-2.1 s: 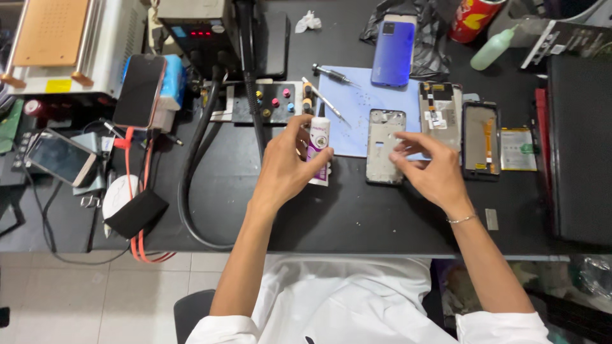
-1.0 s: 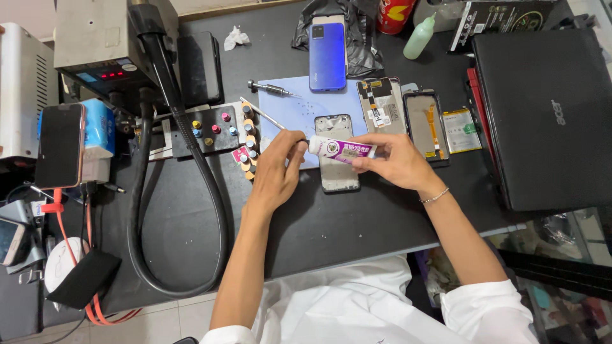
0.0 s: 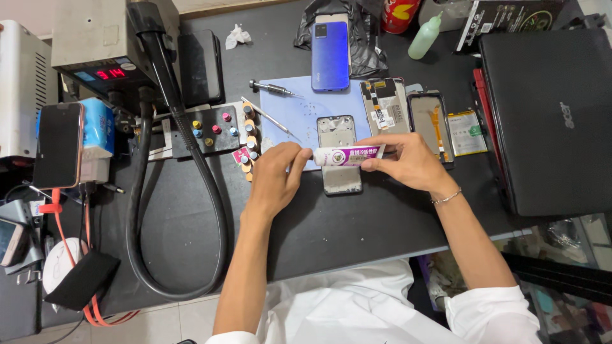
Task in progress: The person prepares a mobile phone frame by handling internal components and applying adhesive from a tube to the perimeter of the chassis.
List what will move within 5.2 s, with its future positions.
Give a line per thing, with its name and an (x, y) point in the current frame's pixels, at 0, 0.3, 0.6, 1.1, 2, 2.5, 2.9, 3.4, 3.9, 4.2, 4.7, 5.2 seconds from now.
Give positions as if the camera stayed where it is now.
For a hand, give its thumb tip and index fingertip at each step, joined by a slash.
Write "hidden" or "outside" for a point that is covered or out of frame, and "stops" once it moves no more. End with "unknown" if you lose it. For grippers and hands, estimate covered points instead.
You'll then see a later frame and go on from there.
white and purple glue tube: (348, 156) (348, 154) (362, 142) (361, 141) (351, 151) (352, 150) (352, 151) (353, 149) (354, 149) (351, 152) stops
left hand: (308, 149)/(298, 157) (309, 156)/(304, 156) (287, 146)/(281, 151) (287, 165)/(285, 156) (302, 150)/(300, 148) (309, 156)/(307, 144) (307, 152)/(307, 149) (286, 141)/(285, 144) (294, 146)/(286, 147) (309, 150)/(307, 147) (293, 141)/(292, 150) (304, 148)/(302, 148)
right hand: (364, 165)/(358, 145) (365, 165)/(358, 145) (379, 152)/(373, 132) (377, 151)/(373, 130) (367, 163)/(360, 143) (369, 161)/(362, 142) (367, 161)/(361, 142) (369, 161)/(364, 140) stops

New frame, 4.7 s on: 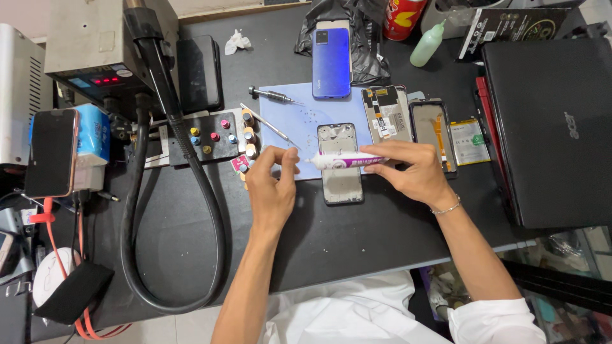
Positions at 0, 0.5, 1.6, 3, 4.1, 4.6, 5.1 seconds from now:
white and purple glue tube: (348, 161) (349, 162) (350, 160) (346, 154) (336, 152) (273, 138) (274, 137)
left hand: (294, 150)/(292, 159) (305, 157)/(303, 156) (310, 160)/(307, 153) (303, 156)/(303, 154) (319, 165)/(315, 144) (292, 150)/(291, 141) (289, 147)/(289, 139)
right hand: (369, 169)/(367, 147) (369, 167)/(367, 147) (369, 168)/(368, 146) (379, 155)/(371, 145) (383, 144)/(375, 133) (364, 168)/(366, 149) (361, 169)/(364, 133)

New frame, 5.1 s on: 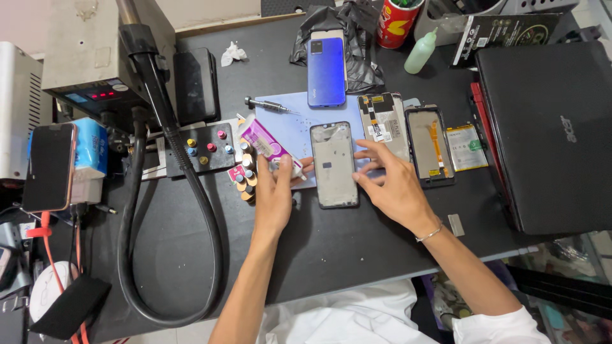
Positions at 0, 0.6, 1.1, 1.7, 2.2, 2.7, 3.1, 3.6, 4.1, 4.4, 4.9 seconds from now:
white and purple glue tube: (270, 146) (280, 147) (269, 150) (280, 163) (280, 154) (281, 165) (284, 169) stops
grey phone chassis with black rim: (334, 165) (344, 169) (355, 170) (340, 183) (343, 187) stops
left hand: (284, 156)/(285, 148) (296, 160)/(297, 150) (294, 162)/(286, 152) (301, 156)/(290, 147) (297, 151)/(297, 146) (297, 153)/(295, 148) (303, 160)/(299, 151) stops
right hand: (356, 177)/(358, 141) (363, 160)/(354, 143) (380, 145)/(352, 142) (366, 157)/(338, 157) (370, 152)/(332, 153) (372, 152)/(328, 155) stops

